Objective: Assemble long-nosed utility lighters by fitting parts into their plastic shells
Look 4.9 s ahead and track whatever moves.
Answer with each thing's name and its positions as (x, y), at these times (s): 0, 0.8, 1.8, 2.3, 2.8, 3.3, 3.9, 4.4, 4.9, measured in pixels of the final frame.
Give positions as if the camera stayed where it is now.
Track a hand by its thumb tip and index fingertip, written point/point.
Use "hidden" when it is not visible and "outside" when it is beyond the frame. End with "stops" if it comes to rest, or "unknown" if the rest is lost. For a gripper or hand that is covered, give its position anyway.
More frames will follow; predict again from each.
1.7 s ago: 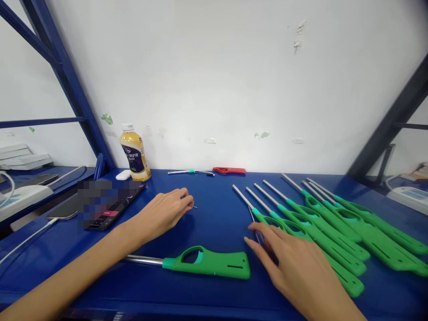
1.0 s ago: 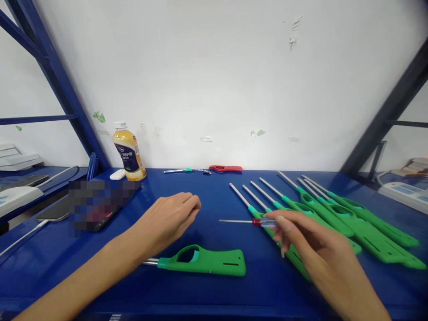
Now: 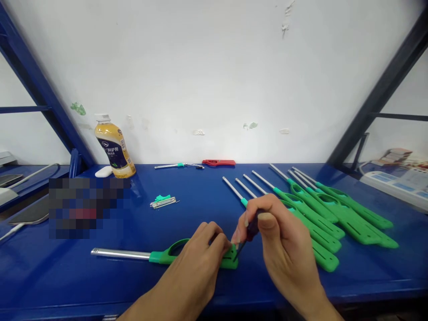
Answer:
small screwdriver with red and purple handle: (249, 232) (263, 228) (266, 230) (269, 231) (268, 240) (245, 240) (239, 226) (234, 226) (236, 234)
left hand: (218, 243)/(228, 257) (221, 240)/(231, 253) (221, 245)/(235, 252) (220, 245)/(235, 254) (226, 254)/(245, 246) (229, 247)/(240, 256) (221, 257)/(234, 253) (210, 268)/(231, 250) (214, 270)/(233, 250)
right hand: (257, 207)/(244, 226) (294, 207)/(272, 216) (301, 215)/(275, 222) (310, 216)/(280, 221) (305, 234)/(278, 238) (256, 229)/(236, 236) (234, 228)/(227, 209) (238, 220)/(221, 203) (241, 227)/(226, 213)

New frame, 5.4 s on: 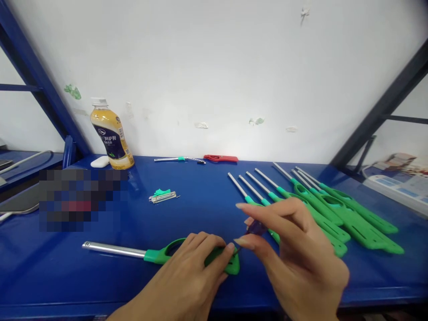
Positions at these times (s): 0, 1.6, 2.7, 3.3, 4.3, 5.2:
green long-nosed lighter: (167, 254) (168, 252) (265, 232) (270, 225) stops
small screwdriver with red and purple handle: (251, 232) hidden hidden (216, 233) (241, 209) (241, 209)
red lighter shell half (base): (221, 160) (221, 160) (221, 160) (225, 158) (214, 219) (204, 241)
red lighter shell half (cover): (221, 158) (221, 158) (221, 158) (225, 156) (214, 214) (195, 174)
left hand: (218, 268)/(239, 251) (219, 264)/(235, 251) (313, 293)/(304, 283) (221, 164)/(219, 156) (185, 235)/(191, 239) (188, 166)/(186, 162)
right hand: (248, 230)/(242, 210) (246, 240)/(242, 234) unknown

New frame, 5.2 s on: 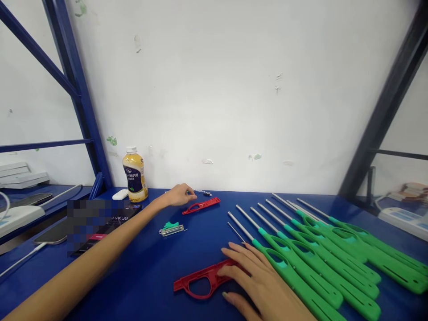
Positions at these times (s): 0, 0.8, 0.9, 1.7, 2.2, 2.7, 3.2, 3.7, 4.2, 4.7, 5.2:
red lighter shell half (base): (211, 277) (209, 280) (207, 281) (207, 283) (204, 283) (205, 286) (206, 289) (207, 289) (207, 289) (211, 291) (214, 292)
metal nozzle tube with teal collar and wires: (188, 192) (184, 184) (179, 197) (171, 283) (171, 286) (171, 288) (168, 285) (167, 283) (168, 283) (125, 282) (132, 282)
teal plastic trigger: (171, 226) (171, 226) (171, 226) (171, 226) (171, 226) (171, 226) (171, 226) (172, 225) (175, 230) (197, 289) (204, 292)
left hand: (196, 198)/(194, 194) (185, 189)/(184, 184) (179, 198)/(183, 197) (166, 283)/(182, 281) (163, 290)/(180, 285) (160, 292)/(187, 282) (165, 295)/(180, 268) (170, 222)/(173, 220) (175, 231)/(178, 229) (195, 283)/(196, 293) (188, 279)/(202, 285)
right hand: (225, 293)/(218, 274) (230, 289)/(218, 284) (228, 288)/(217, 282) (231, 286)/(220, 279) (235, 286)/(220, 279) (231, 291)/(219, 279) (226, 288)/(219, 291) (229, 287)/(217, 292) (229, 290)/(218, 291) stops

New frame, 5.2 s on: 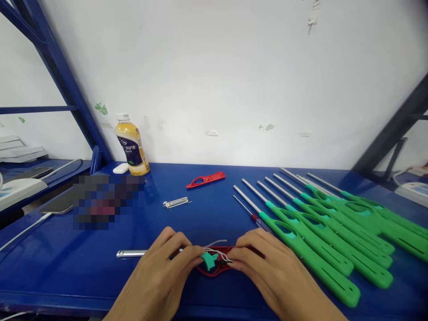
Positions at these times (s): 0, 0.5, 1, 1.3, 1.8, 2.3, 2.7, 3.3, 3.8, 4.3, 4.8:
metal nozzle tube with teal collar and wires: (132, 254) (135, 258) (134, 263) (134, 263) (134, 263) (134, 263) (134, 261) (134, 261) (135, 259) stops
teal plastic trigger: (210, 260) (214, 263) (218, 263) (218, 263) (218, 269) (218, 265) (216, 259) (217, 258) (218, 259) stops
left hand: (193, 249)/(208, 254) (194, 250)/(212, 257) (200, 250)/(213, 260) (199, 252)/(213, 261) (198, 254)/(215, 267) (197, 252)/(215, 261) (195, 250)/(217, 253) (190, 248)/(218, 248) (192, 245)/(219, 246) (197, 256)/(223, 251) (206, 264)/(218, 261)
right hand: (233, 259)/(226, 261) (233, 263)/(227, 267) (240, 255)/(228, 263) (233, 256)/(229, 263) (234, 259)/(233, 270) (232, 259)/(231, 269) (234, 259)/(228, 263) (236, 262)/(229, 263) (235, 260)/(228, 265) (237, 259)/(228, 268) (236, 265)/(231, 276)

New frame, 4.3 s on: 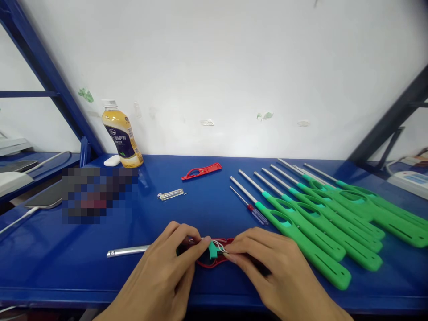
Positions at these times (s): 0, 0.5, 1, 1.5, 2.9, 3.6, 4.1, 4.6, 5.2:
metal nozzle tube with teal collar and wires: (130, 251) (130, 251) (170, 249) (180, 248) (132, 253) stops
clear lighter fuel tank: (171, 193) (171, 193) (171, 193) (171, 193) (171, 194) (240, 240) (239, 237) (243, 235) (251, 242)
tiny white valve part: hidden hidden hidden hidden hidden (154, 194) (160, 193) (163, 199) hidden
left hand: (191, 248)/(218, 242) (201, 254)/(213, 252) (187, 246)/(208, 237) (177, 243)/(187, 248) (170, 195)/(169, 192) (212, 225)/(222, 216) (164, 190)/(157, 192) (164, 190)/(168, 194) (214, 228)/(226, 238)
right hand: (232, 249)/(223, 257) (231, 255)/(226, 265) (231, 253)/(223, 262) (231, 253)/(225, 261) (263, 238)/(238, 236) (245, 247)/(234, 230) (245, 241)/(234, 232) (246, 239)/(236, 230) (248, 246)/(236, 224)

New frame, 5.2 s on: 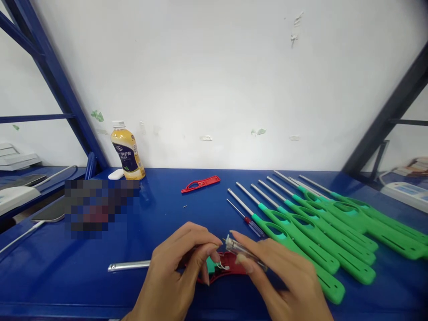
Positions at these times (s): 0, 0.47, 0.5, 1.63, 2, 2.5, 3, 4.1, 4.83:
red lighter shell half (base): (224, 267) (224, 267) (224, 267) (224, 267) (224, 267) (224, 267) (224, 267) (232, 259) (225, 268)
clear lighter fuel tank: (243, 251) (234, 257) (235, 257) (240, 257) (242, 257) (239, 272) (241, 268) (251, 242) (241, 253)
tiny white valve part: hidden hidden hidden hidden hidden hidden hidden (236, 228) (224, 250)
left hand: (211, 240)/(222, 249) (212, 247)/(228, 251) (212, 246)/(228, 253) (214, 246)/(222, 254) (211, 251)/(225, 257) (200, 259)/(189, 302) (201, 257)/(202, 294) (204, 250)/(215, 258) (209, 249)/(221, 257)
right hand: (242, 256)/(231, 235) (241, 265)/(228, 247) (241, 265)/(228, 247) (242, 269)/(230, 245) (247, 272)/(234, 246) (238, 286)/(223, 251) (240, 281)/(227, 252) (247, 244)/(231, 237) (240, 252)/(228, 254)

